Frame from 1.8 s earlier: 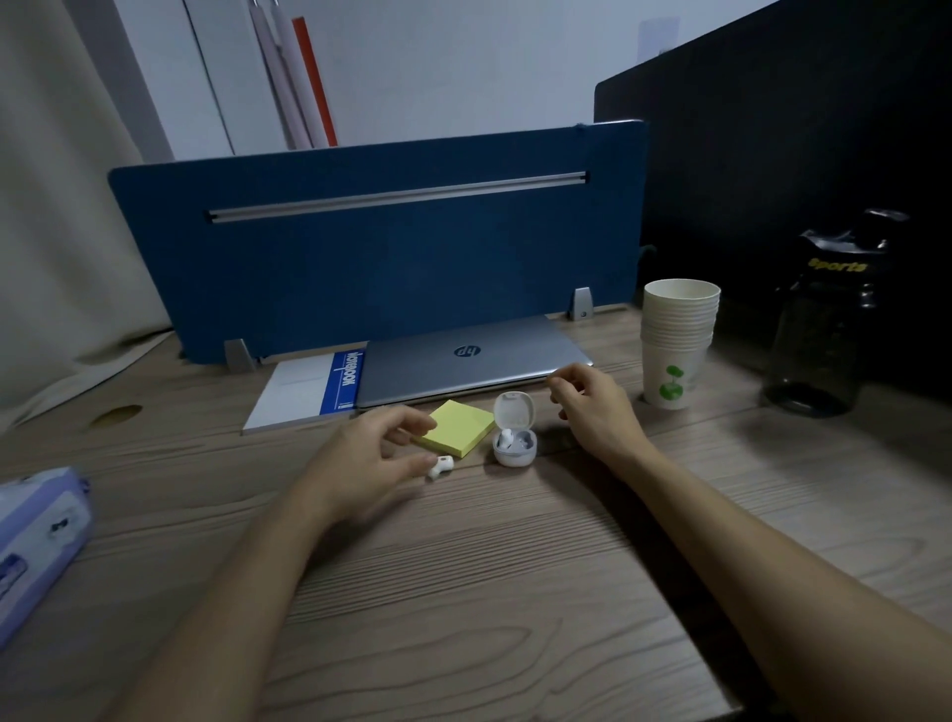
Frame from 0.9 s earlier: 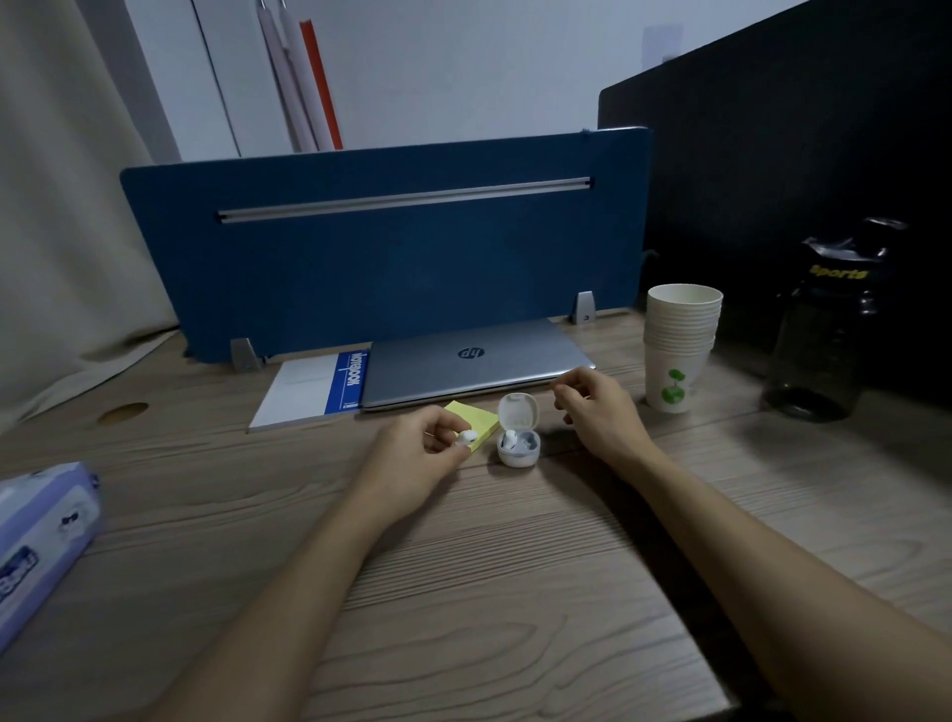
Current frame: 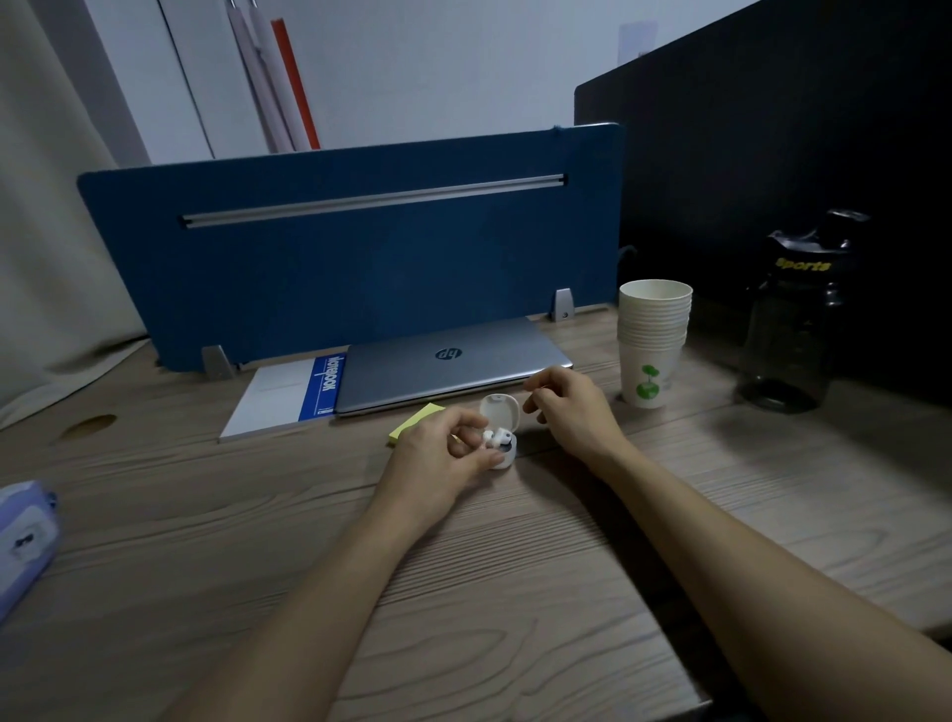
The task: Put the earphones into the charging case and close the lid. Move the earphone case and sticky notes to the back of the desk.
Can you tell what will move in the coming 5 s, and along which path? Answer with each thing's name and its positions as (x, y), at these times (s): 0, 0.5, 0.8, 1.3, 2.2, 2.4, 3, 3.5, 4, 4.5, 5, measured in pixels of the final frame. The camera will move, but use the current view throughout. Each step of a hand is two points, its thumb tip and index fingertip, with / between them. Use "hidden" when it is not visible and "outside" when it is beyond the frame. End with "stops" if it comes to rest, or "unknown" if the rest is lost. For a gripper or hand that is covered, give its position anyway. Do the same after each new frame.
white earphone charging case: (503, 448) (503, 448) (503, 448) (503, 448) (497, 449) (493, 442) (345, 412) (336, 381) (322, 372) (313, 384) (312, 393)
yellow sticky note pad: (415, 424) (415, 424) (415, 424) (415, 424) (429, 429) (418, 432) (248, 429) (248, 381) (279, 367) (294, 386) (298, 392)
left hand: (501, 456)/(491, 425) (499, 456)/(500, 424) (496, 457)/(510, 421) (500, 459)/(512, 430) (458, 444)/(418, 395) (441, 450)/(403, 399) (279, 448)/(242, 394) (268, 404)/(230, 362) (294, 387)/(262, 346) (299, 400)/(282, 357) (271, 409)/(269, 382)
right hand: (541, 390)/(524, 388) (542, 398)/(520, 396) (534, 400)/(516, 402) (539, 395)/(520, 401) (493, 427)/(490, 421) (485, 456)/(483, 428) (348, 423)/(355, 399) (338, 391)/(346, 369) (330, 382)/(328, 361) (321, 393)/(318, 373) (332, 384)/(326, 379)

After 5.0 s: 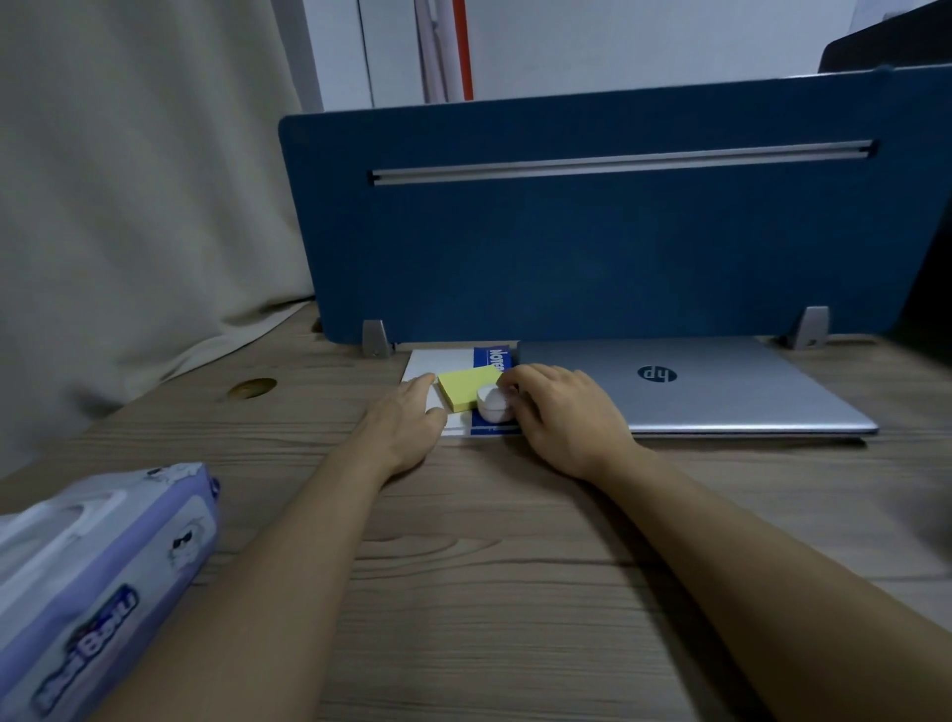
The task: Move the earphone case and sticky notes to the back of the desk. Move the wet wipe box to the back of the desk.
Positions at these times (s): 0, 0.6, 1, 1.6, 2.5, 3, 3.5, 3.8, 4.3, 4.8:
purple wet wipe pack: (97, 581) (97, 581) (97, 581) (97, 581) (97, 581) (123, 567) (137, 571) (156, 545) (201, 509) (318, 416)
left hand: (432, 406)/(429, 372) (410, 423)/(424, 397) (419, 415)/(436, 394) (411, 486)/(412, 415) outside outside (5, 685)/outside (30, 700)/(47, 560) (142, 670)/(121, 516) (328, 483)/(298, 410)
right hand: (516, 393)/(506, 384) (568, 431)/(551, 411) (557, 428)/(541, 417) (544, 474)/(534, 437) (184, 648)/(236, 549) (254, 587)/(285, 512) (234, 608)/(275, 517) (273, 621)/(303, 536) (371, 578)/(387, 520) (442, 472)/(438, 445)

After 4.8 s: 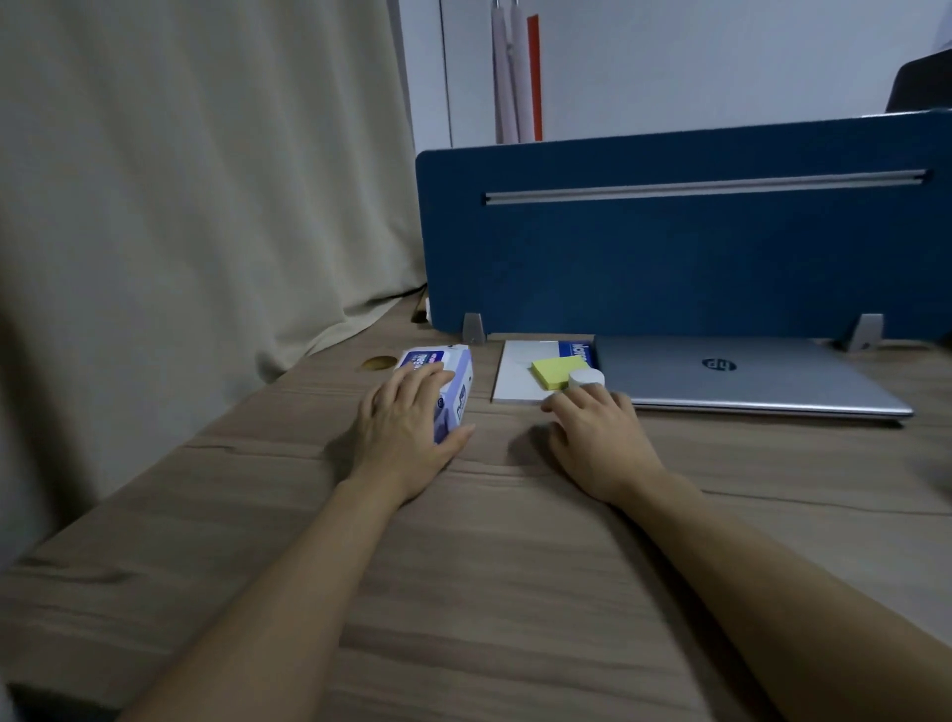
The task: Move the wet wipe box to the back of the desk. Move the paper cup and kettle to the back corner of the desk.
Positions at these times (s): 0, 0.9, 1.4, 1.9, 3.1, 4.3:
purple wet wipe pack: (434, 386) (465, 345) (449, 345) stops
stack of white paper cups: outside outside outside outside outside (858, 307)
left hand: (468, 424)/(443, 372) (499, 364)/(479, 328) (590, 434)/(564, 375) (858, 539)/(802, 448) (843, 407)/(817, 381) (862, 390)/(819, 376)
right hand: (550, 423)/(543, 405) (555, 371)/(560, 367) (683, 424)/(684, 411) outside (935, 412)/outside (831, 352)/(845, 361)

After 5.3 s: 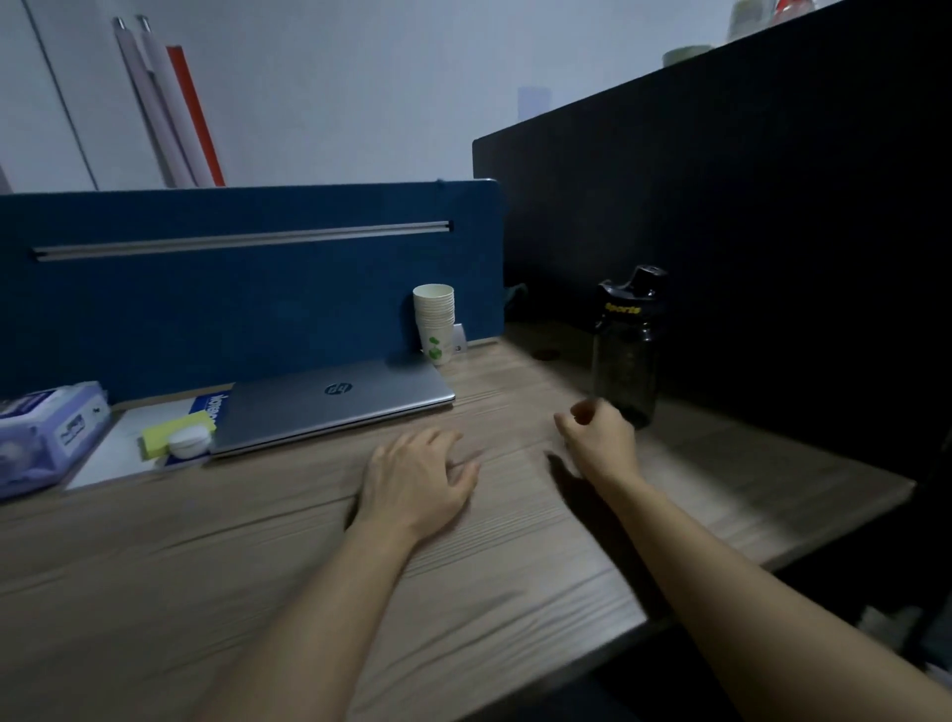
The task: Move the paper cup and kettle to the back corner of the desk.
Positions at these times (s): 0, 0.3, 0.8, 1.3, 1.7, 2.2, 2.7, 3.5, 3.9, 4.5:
dark sports water bottle: (628, 351) (624, 352) (591, 351) (515, 337) (494, 320) (484, 310) stops
left hand: (475, 457)/(457, 429) (479, 476)/(463, 444) (453, 454)/(445, 424) (412, 415)/(406, 389) (414, 389)/(410, 384) (418, 386)/(411, 385) (416, 386)/(409, 388) (202, 465)/(200, 438) (134, 466)/(129, 439) (162, 440)/(150, 435)
right hand: (560, 412)/(570, 416) (620, 418)/(645, 410) (584, 403)/(623, 379) (512, 382)/(540, 360) (493, 362)/(519, 344) (485, 348)/(508, 335) (488, 350)/(510, 336) (377, 421)/(395, 400) (274, 423)/(291, 405) (261, 400)/(270, 397)

